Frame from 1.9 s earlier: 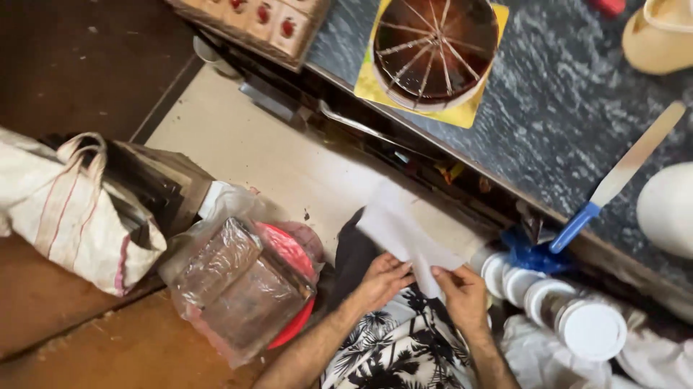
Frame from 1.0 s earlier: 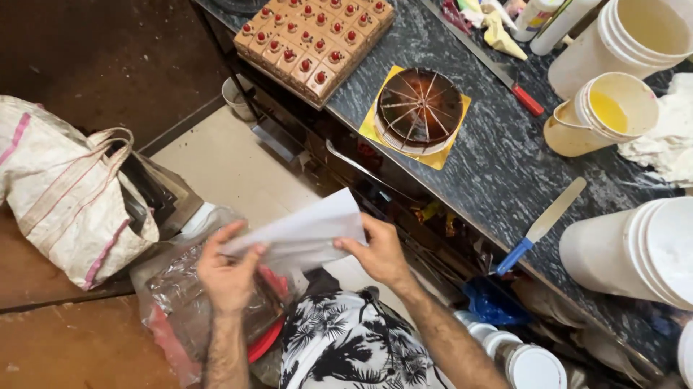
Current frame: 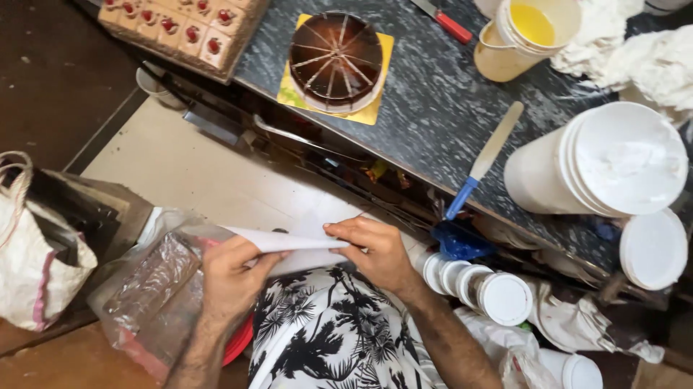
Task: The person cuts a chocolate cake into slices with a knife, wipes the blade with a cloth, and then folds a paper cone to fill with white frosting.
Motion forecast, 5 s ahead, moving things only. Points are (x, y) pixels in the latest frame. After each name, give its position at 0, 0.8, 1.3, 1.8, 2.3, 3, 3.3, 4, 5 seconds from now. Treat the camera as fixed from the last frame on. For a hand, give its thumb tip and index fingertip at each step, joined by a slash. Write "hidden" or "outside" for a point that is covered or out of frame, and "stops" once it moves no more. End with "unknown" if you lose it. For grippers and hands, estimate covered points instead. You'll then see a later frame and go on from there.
white paper piping cone: (290, 245) (378, 218) (388, 204) (395, 196) (427, 178) (472, 190) (451, 212) (566, 74) (613, 152)
blue-handled palette knife: (485, 160) (485, 160) (485, 160) (485, 160) (485, 160) (485, 160) (485, 160) (451, 222) (513, 242)
large white frosting bucket: (598, 162) (598, 162) (598, 162) (598, 162) (598, 162) (598, 162) (598, 162) (598, 162) (567, 198)
left hand: (277, 252)/(280, 240) (348, 195)/(349, 167) (372, 177)/(379, 163) (365, 159)/(375, 139) (409, 140)/(416, 117) (436, 175)/(431, 169) (421, 188)/(423, 183) (549, 123)/(531, 131) (580, 183)/(587, 165)
right hand: (334, 249)/(326, 228) (438, 226)/(441, 216) (446, 227)/(448, 213) (446, 241)/(449, 228) (483, 226)/(484, 215) (493, 212)/(496, 202) (468, 228)/(469, 227) (458, 221)/(471, 209) (524, 260)/(530, 244)

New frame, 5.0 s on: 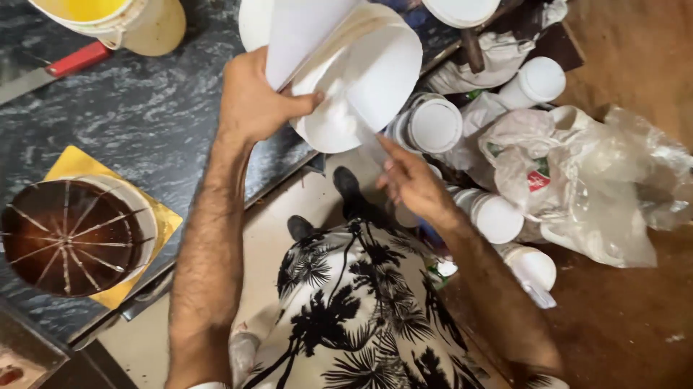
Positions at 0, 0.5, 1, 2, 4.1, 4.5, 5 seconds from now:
white paper piping cone: (301, 35) (315, 57) (304, 65) (321, 65) (217, 158) (213, 197) (197, 199)
blue-handled palette knife: (370, 143) (374, 149) (378, 155) (373, 177) (348, 40) outside outside
large white frosting bucket: (346, 76) (358, 85) (351, 90) (361, 83) (283, 26) stops
left hand: (322, 99)/(307, 68) (331, 116)/(314, 95) (326, 128)/(307, 116) (332, 125)/(315, 101) (258, 165)/(232, 142) (261, 187)/(227, 169) (248, 190)/(203, 170)
right hand: (387, 166)/(377, 143) (372, 176)/(358, 147) (392, 165)/(395, 171) (391, 186)/(386, 162) (270, 150)/(217, 109) (224, 204)/(214, 188) (215, 217)/(188, 199)

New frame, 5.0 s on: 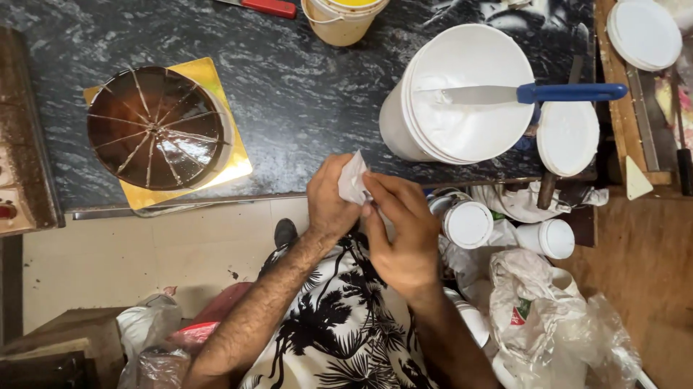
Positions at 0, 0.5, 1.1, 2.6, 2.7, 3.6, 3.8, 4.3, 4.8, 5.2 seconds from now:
white paper piping cone: (353, 180) (365, 198) (358, 245) (336, 190) (353, 166) (305, 117) (305, 131) stops
small metal piping nozzle: hidden hidden hidden hidden hidden hidden hidden (499, 188) (437, 169) (328, 135)
left hand: (368, 193)/(354, 158) (375, 205)/(372, 181) (364, 282)/(372, 249) (415, 189)/(417, 176) (415, 197)/(421, 176) (325, 135)/(298, 96) (357, 167)/(362, 124) (507, 198)/(514, 178) (445, 177)/(436, 157) (324, 136)/(328, 130)
right hand: (369, 205)/(369, 180) (368, 186)/(368, 165) (366, 236)/(356, 223) (396, 226)/(385, 200) (387, 201)/(378, 175) (350, 96)/(354, 90) (358, 163)/(361, 155) (500, 192)/(500, 184) (503, 197)/(484, 174) outside

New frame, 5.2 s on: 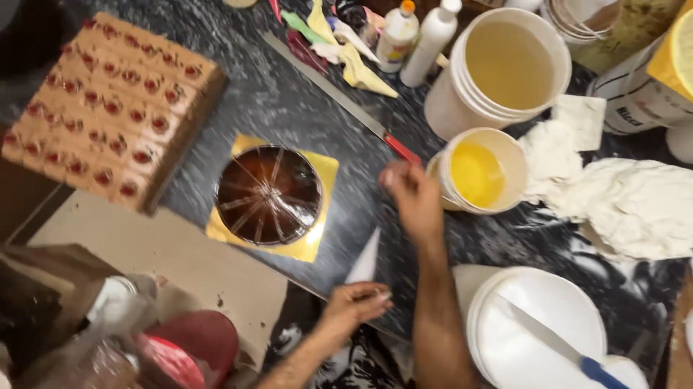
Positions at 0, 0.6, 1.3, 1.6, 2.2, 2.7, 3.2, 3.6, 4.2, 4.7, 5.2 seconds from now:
small metal piping nozzle: (383, 295) (351, 263) outside outside (677, 361) (635, 321) (639, 329) (616, 377) outside outside outside
yellow piping bag: (364, 73) (359, 58) outside outside outside outside outside outside outside outside outside
left hand: (380, 295)/(385, 288) (346, 258)/(355, 260) outside (638, 386)/(647, 387) (669, 359)/(682, 359) (641, 321)/(654, 332) (636, 328)/(653, 337) (621, 387)/(617, 381) outside outside outside
right hand: (389, 174)/(387, 174) (355, 69)/(369, 49) outside outside outside outside outside outside outside outside outside

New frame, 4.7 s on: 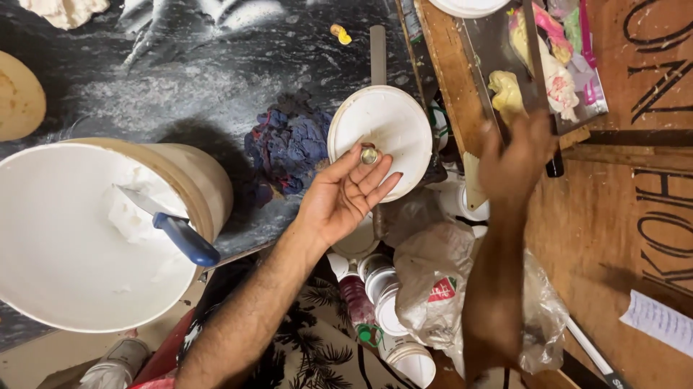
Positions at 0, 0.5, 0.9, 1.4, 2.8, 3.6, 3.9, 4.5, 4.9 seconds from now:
small metal piping nozzle: (369, 156) (377, 167) (366, 163) (417, 141) (312, 172) (267, 125) (285, 135) (299, 171) (267, 143)
left hand: (355, 150)/(367, 151) (362, 160)/(373, 158) (372, 170)/(376, 159) (313, 100)/(333, 37) (312, 173)/(309, 153) (248, 125)/(259, 116) (268, 133)/(283, 130) (288, 159)/(299, 157) (247, 144)/(262, 139)
right hand: (491, 127)/(511, 115) (333, 250)/(363, 244) (388, 211)/(375, 232) (487, 151)/(466, 175) (345, 153)/(349, 180) (287, 106)/(283, 90) (305, 180)/(306, 166) (297, 179)/(298, 170) (290, 76)/(287, 62)

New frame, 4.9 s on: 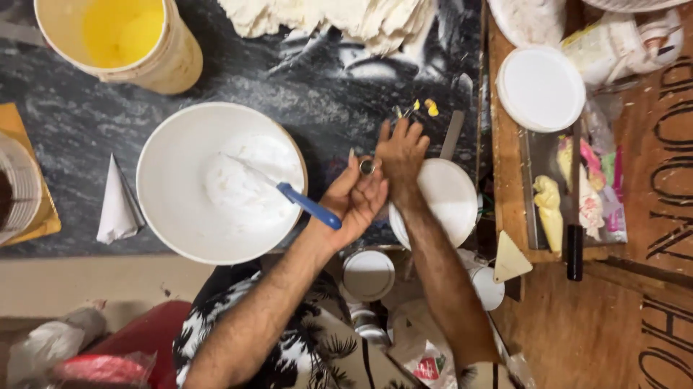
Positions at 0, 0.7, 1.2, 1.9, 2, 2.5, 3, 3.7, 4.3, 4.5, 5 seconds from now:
large white frosting bucket: (221, 183) (221, 183) (221, 183) (221, 183) (221, 183) (221, 183) (221, 183) (221, 183) (238, 177) (243, 175) (209, 183)
small metal piping nozzle: (367, 166) (396, 192) (395, 216) (403, 223) (396, 215) (340, 200) (352, 221) (346, 263) (209, 262) (161, 261) (38, 260)
left hand: (352, 161)/(365, 162) (390, 192)/(394, 192) (397, 220)/(397, 209) (398, 226)/(403, 206) (395, 221)/(395, 203) (325, 189)/(344, 199) (340, 216)/(353, 218) (343, 256)/(348, 270) (274, 289)/(281, 281) (229, 298)/(238, 288) (55, 253)/(54, 242)
right hand: (389, 127)/(392, 117) (366, 232)/(374, 231) (448, 205)/(430, 214) (463, 219)/(444, 219) (445, 217)/(433, 219) (368, 143)/(374, 143) (344, 185)/(360, 186) (341, 274)/(343, 261) (322, 198)/(336, 182) (316, 198)/(340, 180) (98, 239)/(97, 211)

